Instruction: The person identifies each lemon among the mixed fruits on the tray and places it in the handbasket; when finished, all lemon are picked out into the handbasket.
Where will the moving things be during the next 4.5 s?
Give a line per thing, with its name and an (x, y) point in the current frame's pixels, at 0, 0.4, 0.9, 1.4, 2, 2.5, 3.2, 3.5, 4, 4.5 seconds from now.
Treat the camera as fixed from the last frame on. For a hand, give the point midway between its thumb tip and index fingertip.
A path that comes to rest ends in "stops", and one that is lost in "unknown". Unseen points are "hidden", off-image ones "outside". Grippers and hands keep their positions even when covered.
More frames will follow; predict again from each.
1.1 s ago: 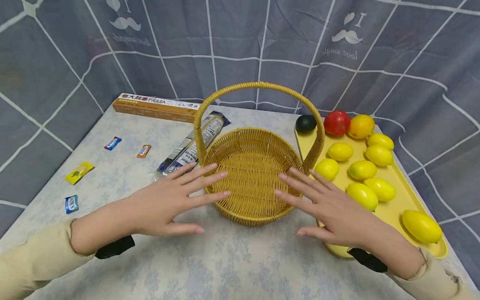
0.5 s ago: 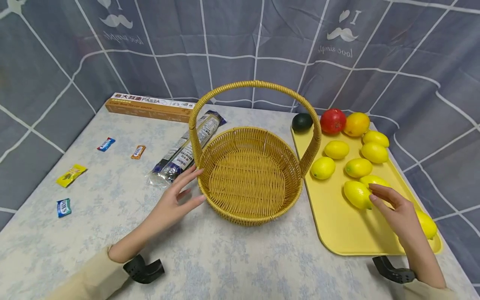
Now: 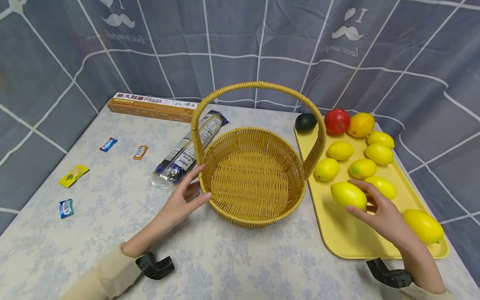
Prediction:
yellow lemon: (349, 196) (254, 196) (238, 206) (223, 194) stops
yellow lemon: (326, 170) (326, 170) (326, 170) (326, 170) (322, 168) (355, 161) (259, 205) (253, 209) (249, 210) (249, 210)
right hand: (344, 194) (253, 197) (238, 203) (345, 164) (317, 163) (337, 161) (253, 206) (249, 207) (323, 189) (422, 209)

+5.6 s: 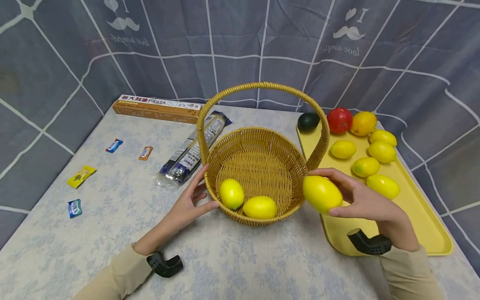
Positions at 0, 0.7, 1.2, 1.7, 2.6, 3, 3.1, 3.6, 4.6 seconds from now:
yellow lemon: (323, 194) (283, 195) (280, 199) stops
yellow lemon: (383, 187) (383, 187) (383, 187) (383, 187) (315, 196) (245, 157) (238, 156) (227, 167) (233, 167)
right hand: (319, 190) (275, 197) (277, 199) unknown

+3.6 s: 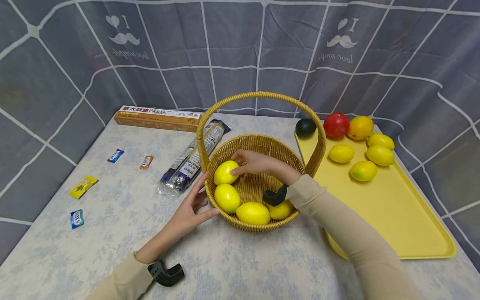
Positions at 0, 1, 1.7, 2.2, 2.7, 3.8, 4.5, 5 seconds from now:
yellow lemon: (363, 172) hidden (368, 167) (251, 148) (248, 158) stops
yellow lemon: (341, 154) (341, 154) (341, 154) (341, 154) (341, 154) (341, 154) (345, 166) (264, 178)

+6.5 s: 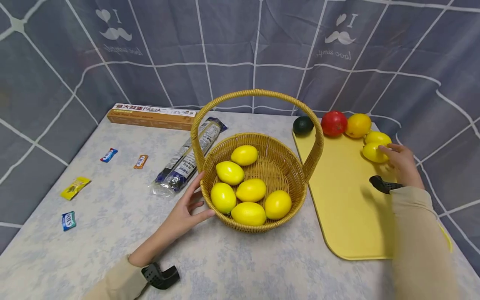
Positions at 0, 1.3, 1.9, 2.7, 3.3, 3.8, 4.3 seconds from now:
yellow lemon: (375, 152) (274, 170) (257, 171) (263, 172) stops
yellow lemon: (377, 139) (377, 139) (377, 139) (377, 139) (369, 142) (376, 147) (274, 169)
right hand: (380, 147) (275, 164) (258, 164) (368, 144) (367, 138) (370, 146) (274, 170)

